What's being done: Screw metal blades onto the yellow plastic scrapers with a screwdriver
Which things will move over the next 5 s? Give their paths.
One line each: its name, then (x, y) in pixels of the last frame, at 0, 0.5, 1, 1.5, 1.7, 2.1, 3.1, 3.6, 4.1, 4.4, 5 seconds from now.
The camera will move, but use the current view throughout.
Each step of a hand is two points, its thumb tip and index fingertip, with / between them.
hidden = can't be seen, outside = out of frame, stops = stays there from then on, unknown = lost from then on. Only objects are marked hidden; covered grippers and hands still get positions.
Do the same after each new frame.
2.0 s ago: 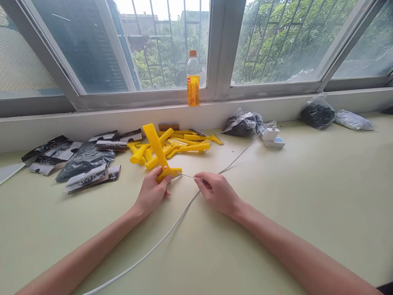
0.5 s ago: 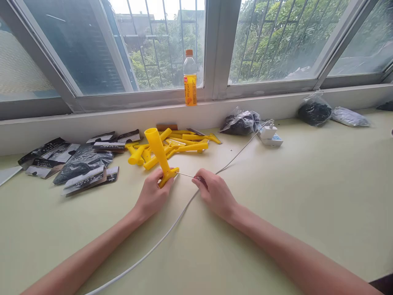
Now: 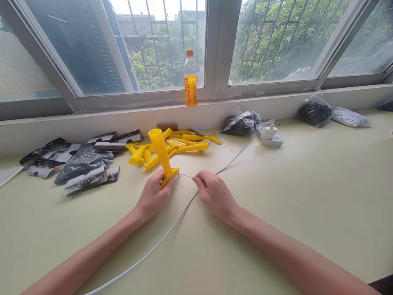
yellow plastic scraper body: (161, 153) (189, 182) (185, 191) (187, 187) (191, 181) (198, 216) hidden hidden hidden hidden hidden
thin metal screwdriver: (192, 177) (195, 171) (195, 188) (197, 187) hidden hidden hidden (298, 182) hidden hidden hidden
metal scraper blade: hidden hidden hidden (163, 167) (162, 174) (163, 174) (165, 176) (166, 176) (164, 176) (166, 174) (166, 171)
left hand: (176, 177)/(175, 178) (164, 179)/(173, 165) (161, 182)/(166, 164) (166, 179)/(162, 165) (167, 173)/(163, 167) (170, 176)/(166, 168) (159, 182)/(157, 170) (149, 180)/(147, 173) (149, 178)/(147, 173) (152, 176)/(148, 171) (168, 175)/(158, 171)
right hand: (196, 178)/(200, 186) (200, 174)/(201, 178) (184, 193)/(195, 188) (189, 196)/(195, 193) (188, 186)/(195, 186) (187, 184)/(196, 180) (225, 169)/(220, 177) (289, 188)/(275, 198) unknown

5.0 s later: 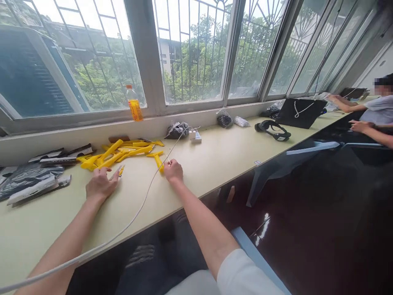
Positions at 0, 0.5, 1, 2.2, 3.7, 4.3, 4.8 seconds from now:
yellow plastic scraper body: (159, 162) (159, 162) (159, 162) (140, 168) (121, 181) (118, 183) (119, 179)
metal scraper blade: (116, 171) (117, 171) (115, 172) (117, 172) (122, 164) (120, 167) (123, 165)
yellow plastic clamp plate: (120, 173) (120, 171) (119, 173) (120, 173) (126, 167) stops
left hand: (118, 173)/(110, 172) (109, 172)/(104, 177) (118, 172)/(111, 172) (117, 177)/(117, 175) (114, 172)/(115, 171) (117, 170)/(118, 171) (119, 173)/(119, 172)
right hand: (163, 162)/(167, 166) (159, 160)/(164, 162) (154, 157)/(161, 163) (149, 162)/(157, 159) (141, 173)/(143, 169) (140, 175)/(142, 171) (143, 172)/(143, 167)

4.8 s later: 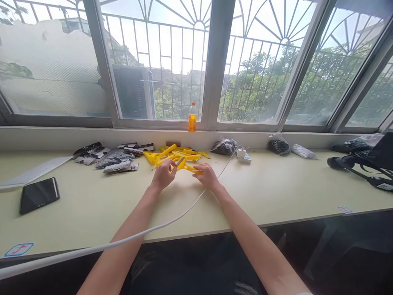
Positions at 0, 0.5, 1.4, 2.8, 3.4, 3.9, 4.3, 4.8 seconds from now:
yellow plastic scraper body: (192, 169) (194, 169) hidden (199, 171) (199, 171) (197, 174) (203, 176) (204, 178)
metal scraper blade: (180, 162) hidden hidden hidden hidden (185, 166) (187, 168) (187, 169)
left hand: (175, 168)/(175, 167) (186, 167)/(185, 169) (192, 170)/(190, 173) (192, 171)/(192, 172) (192, 170)/(192, 170) (188, 170)/(185, 170) stops

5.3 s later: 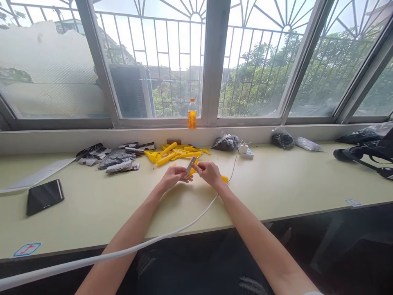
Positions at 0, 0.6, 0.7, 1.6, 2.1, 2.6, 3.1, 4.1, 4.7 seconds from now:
yellow plastic scraper body: (209, 174) (200, 171) (202, 172) (213, 171) stops
metal scraper blade: (190, 166) (184, 163) (186, 163) (198, 161) (199, 160) (197, 161) (199, 160) hidden hidden
yellow plastic clamp plate: hidden (173, 164) (173, 164) (172, 165) (169, 158) (184, 169) (197, 162) stops
left hand: (191, 173)/(192, 173) (185, 170)/(187, 171) (185, 168)/(187, 171) (172, 168)/(169, 175) (169, 160)/(165, 163) (182, 163)/(181, 171) (196, 162)/(195, 166) (197, 161)/(197, 165) (199, 165)/(200, 163)
right hand: (192, 164)/(202, 174) (183, 161)/(186, 166) (183, 160)/(186, 167) (200, 155)/(202, 163) (201, 155)/(203, 163) (199, 155)/(200, 164) (198, 160)/(199, 166) (198, 157)/(201, 166) (199, 155)/(201, 166)

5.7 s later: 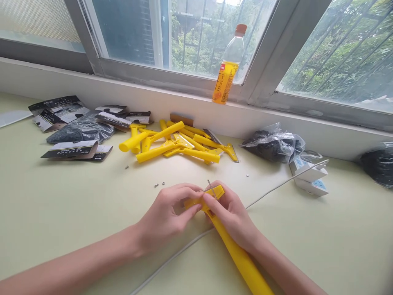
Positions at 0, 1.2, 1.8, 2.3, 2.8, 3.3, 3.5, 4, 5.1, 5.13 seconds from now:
yellow plastic scraper body: (232, 247) (228, 218) (222, 225) (228, 227) (228, 233) (226, 236) (224, 237) (226, 234) (223, 227) (225, 226)
thin metal screwdriver: (212, 188) (212, 215) (207, 229) (206, 252) (210, 276) (214, 286) (210, 289) (210, 284) (214, 234) (216, 230)
metal scraper blade: hidden (200, 199) (201, 210) (205, 238) (211, 258) (212, 263) (213, 270) (213, 266) (196, 218) (197, 216)
yellow plastic clamp plate: (204, 197) (205, 204) (206, 214) hidden hidden hidden hidden hidden (197, 222) (199, 219)
left hand: (202, 206)/(206, 202) (194, 206)/(197, 207) (189, 210)/(198, 209) (188, 236)/(193, 238) (192, 250)/(187, 259) (192, 255)/(188, 260) (197, 262)/(185, 270) (190, 254)/(187, 264) (196, 237)/(203, 232) (196, 236)/(203, 230)
right hand: (205, 193)/(207, 201) (207, 210)/(208, 217) (209, 217)/(211, 223) (223, 230)/(209, 223) (219, 241)/(211, 231) (222, 239)/(212, 233) (220, 242)/(211, 234) (219, 240)/(211, 234) (211, 222)/(213, 232) (210, 221)/(213, 231)

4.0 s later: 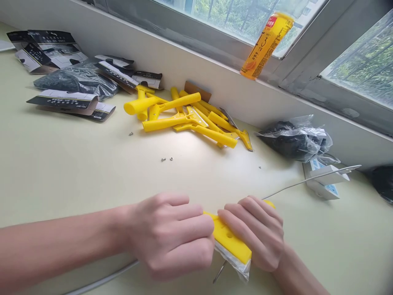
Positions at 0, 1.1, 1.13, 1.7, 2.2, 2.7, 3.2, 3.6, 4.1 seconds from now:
yellow plastic scraper body: (244, 225) (240, 217) (242, 216) (245, 248) (246, 252) (230, 249) (228, 248) (243, 219) (235, 216)
thin metal screwdriver: (219, 271) (226, 221) (229, 217) (231, 185) (232, 193) (208, 215) (204, 216) (203, 224) (195, 236)
metal scraper blade: (226, 255) (208, 202) (209, 199) (211, 182) (207, 188) (187, 211) (184, 213) (203, 201) (193, 207)
yellow plastic clamp plate: hidden (209, 206) (210, 203) (211, 195) (207, 200) (194, 219) (193, 219) hidden hidden
left hand: (203, 240)/(196, 248) (206, 222)/(216, 217) (206, 220)/(216, 216) (215, 200)/(214, 200) (213, 185)/(214, 190) (215, 202)/(211, 202) (216, 204)/(206, 202) (187, 157)/(187, 158) (168, 162)/(171, 148)
right hand: (233, 229)/(223, 221) (224, 208)/(225, 218) (223, 207)/(225, 218) (213, 195)/(208, 214) (212, 197)/(219, 218) (203, 216)/(218, 234) (199, 216)/(211, 233) (231, 205)/(221, 201) (217, 207)/(210, 199)

